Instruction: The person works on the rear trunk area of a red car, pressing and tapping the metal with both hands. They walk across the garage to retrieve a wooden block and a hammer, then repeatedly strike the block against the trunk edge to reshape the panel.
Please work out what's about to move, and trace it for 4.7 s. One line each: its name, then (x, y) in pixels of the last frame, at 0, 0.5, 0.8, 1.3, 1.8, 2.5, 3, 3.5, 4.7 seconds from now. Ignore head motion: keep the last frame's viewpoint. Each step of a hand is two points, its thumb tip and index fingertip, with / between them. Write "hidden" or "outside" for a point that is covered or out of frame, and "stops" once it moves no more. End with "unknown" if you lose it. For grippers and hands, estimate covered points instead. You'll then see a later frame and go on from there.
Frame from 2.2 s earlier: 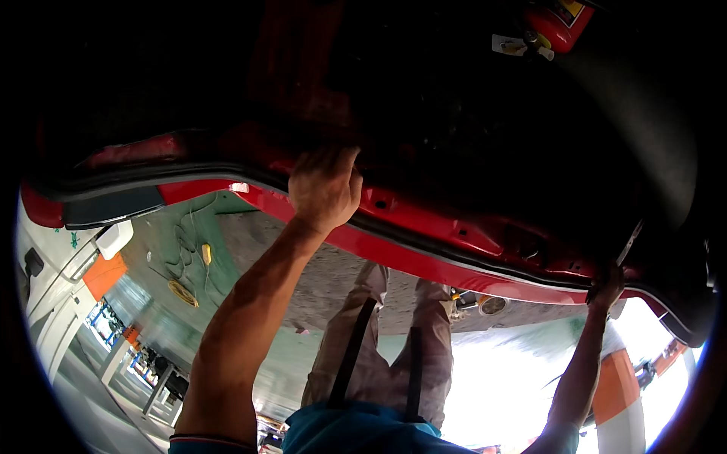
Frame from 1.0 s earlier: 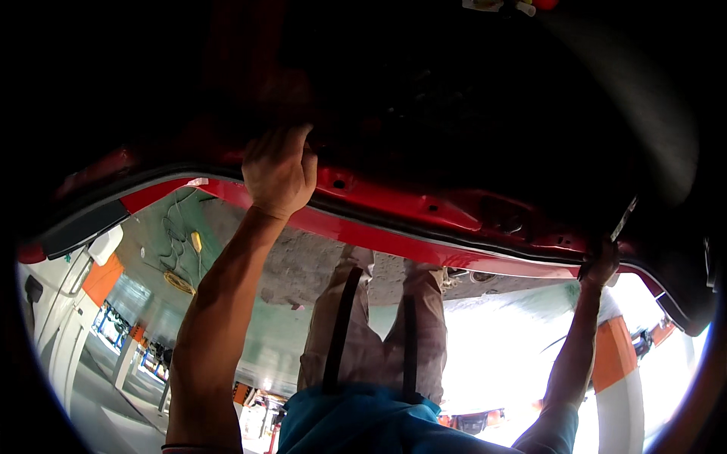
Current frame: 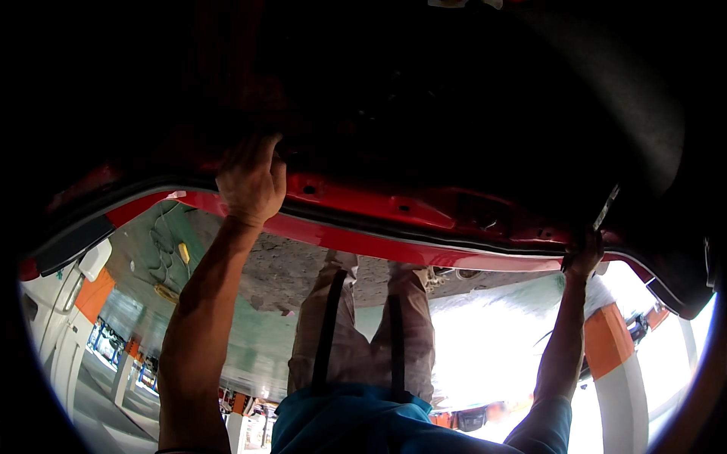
flat metal pry bar: (604, 211) (604, 210) (601, 209) (463, 57) (449, 61) stops
left hand: (275, 156)/(278, 135) (276, 157)/(279, 135) (278, 155)/(280, 134) (289, 158)/(288, 139) (288, 159)/(278, 151) (275, 162)/(275, 140) (289, 160)/(282, 139) (276, 213)/(294, 152) (299, 210)/(317, 164)
right hand: (590, 226)/(586, 226) (590, 225)/(585, 226) (588, 225)/(586, 225) (484, 85)/(489, 77) (435, 115)/(437, 108) (371, 173)/(384, 176) (370, 171)/(386, 181) (368, 168)/(390, 176) (308, 190)/(333, 184)

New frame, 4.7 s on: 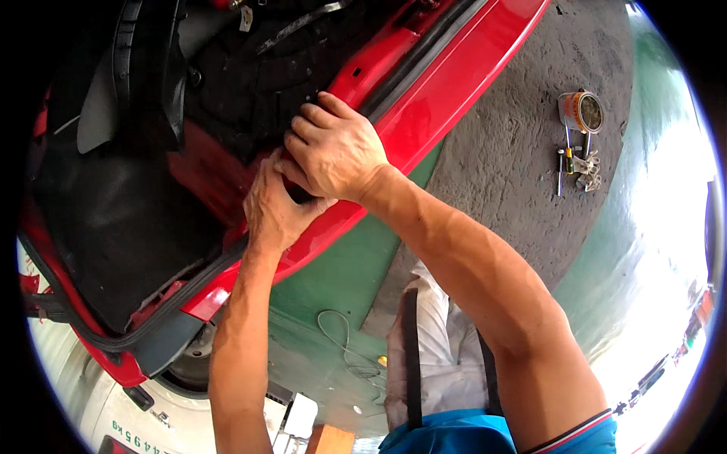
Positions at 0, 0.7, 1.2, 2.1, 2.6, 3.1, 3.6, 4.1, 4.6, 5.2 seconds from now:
left hand: (330, 197)/(291, 151) (333, 192)/(292, 146) (325, 194)/(277, 148) (353, 191)/(300, 141) (339, 187)/(286, 143) (334, 184)/(283, 140) (338, 190)/(287, 145) (337, 189)/(287, 143) (334, 180)/(289, 137) (330, 183)/(289, 146)
right hand: (285, 164)/(297, 141) (283, 164)/(300, 146) (340, 126)/(349, 109) (322, 140)/(319, 105) (346, 157)/(354, 120) (324, 133)/(331, 98) (328, 142)/(334, 106) (326, 163)/(329, 124) (314, 162)/(307, 129) (317, 169)/(309, 134)

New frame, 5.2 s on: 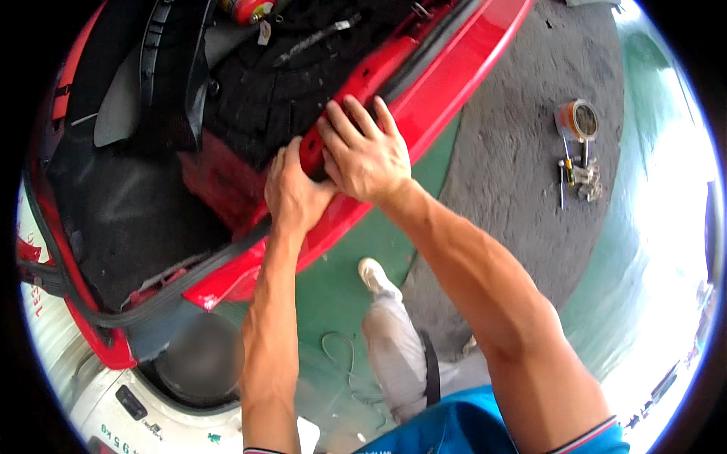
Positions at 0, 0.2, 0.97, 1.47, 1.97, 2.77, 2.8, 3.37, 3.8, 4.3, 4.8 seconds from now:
left hand: (344, 177)/(307, 141) (342, 173)/(305, 138) (350, 172)/(301, 137) (353, 173)/(302, 139) (354, 172)/(302, 138) (342, 190)/(287, 153) (342, 190)/(288, 153) (342, 191)/(288, 152) (349, 192)/(332, 178) (278, 177)/(278, 177) (277, 177)/(281, 178)
right hand: (332, 160)/(327, 125) (329, 152)/(322, 120) (330, 142)/(330, 113) (321, 115)/(341, 97) (325, 113)/(340, 96) (328, 104)/(330, 88) (328, 105)/(330, 88) (331, 106)/(329, 88) (333, 104)/(325, 90) (336, 56)/(347, 53) (344, 60)/(356, 57)

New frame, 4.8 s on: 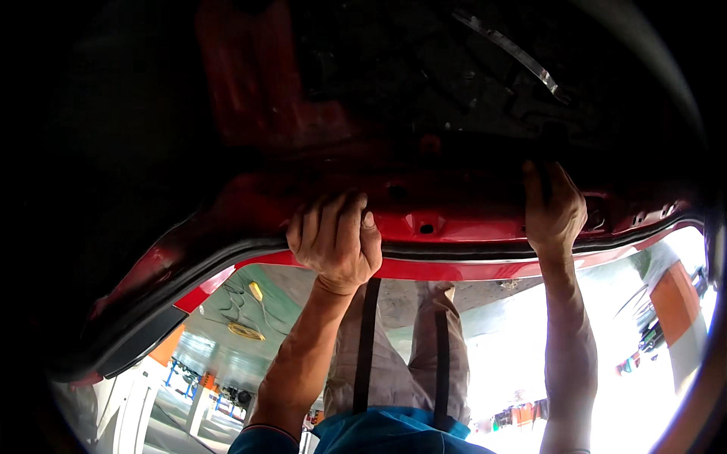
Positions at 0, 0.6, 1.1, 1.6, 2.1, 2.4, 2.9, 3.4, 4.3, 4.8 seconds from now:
left hand: (367, 211)/(361, 195) (369, 212)/(363, 196) (367, 210)/(361, 198) (371, 212)/(363, 195) (370, 211)/(362, 194) (371, 211)/(363, 194) (365, 215)/(366, 202) (419, 279)/(425, 265) (451, 278)/(445, 268) (411, 179)/(405, 172)
right hand: (531, 163)/(536, 165) (533, 166)/(537, 167) (534, 167)/(537, 168) (541, 162)/(542, 180) stops

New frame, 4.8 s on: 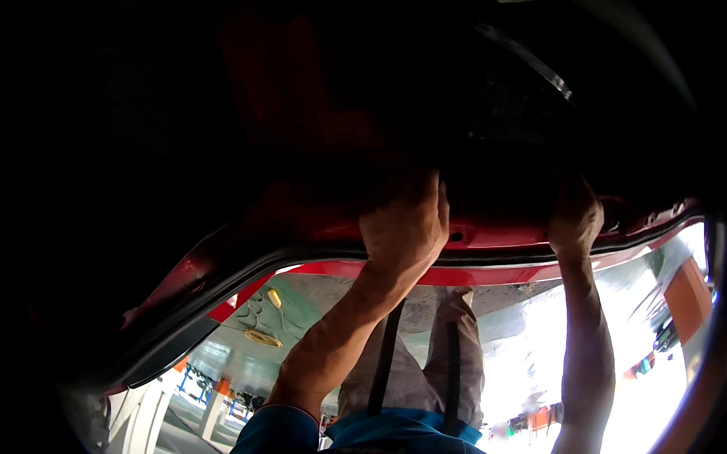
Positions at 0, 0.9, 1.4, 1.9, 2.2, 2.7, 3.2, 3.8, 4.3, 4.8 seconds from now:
left hand: (439, 188)/(434, 181) (408, 152)/(389, 132) (422, 100)/(393, 92) (466, 314)/(470, 297) (467, 353)/(467, 338) (474, 378)/(474, 372) (527, 395)/(529, 391) (491, 405)/(491, 404) (496, 409)/(497, 408) (487, 418)/(489, 416)
right hand: (560, 171)/(559, 182) (549, 183)/(558, 176) (425, 388)/(423, 386) (366, 357)/(363, 349) (376, 374)/(375, 367) (401, 380)/(400, 374) (415, 385)/(413, 381) (440, 410)/(438, 407) (447, 405)/(446, 403) (441, 402)/(441, 401)

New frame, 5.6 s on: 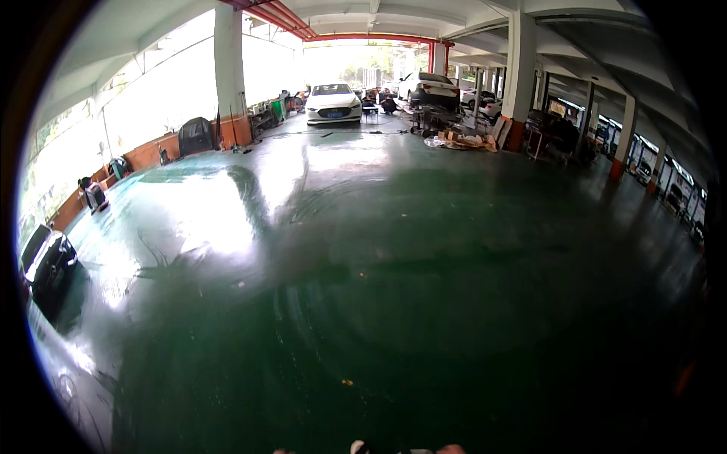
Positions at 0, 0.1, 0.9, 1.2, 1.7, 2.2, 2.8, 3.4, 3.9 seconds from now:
left hand: (290, 452)/outside (288, 387)/(285, 388) (324, 301)/(326, 304) (309, 243)/(307, 247) (315, 201)/(314, 203) (322, 186)/(322, 189) (321, 147)/(319, 150) (327, 155)/(326, 158) (326, 125)/(325, 126)
right hand: (437, 452)/outside (451, 445)/(451, 450) (406, 243)/(408, 246) (391, 242)/(394, 246) (382, 214)/(383, 217) (360, 163)/(361, 165) (362, 164)/(362, 165) (360, 132)/(360, 133) (361, 141)/(361, 141)

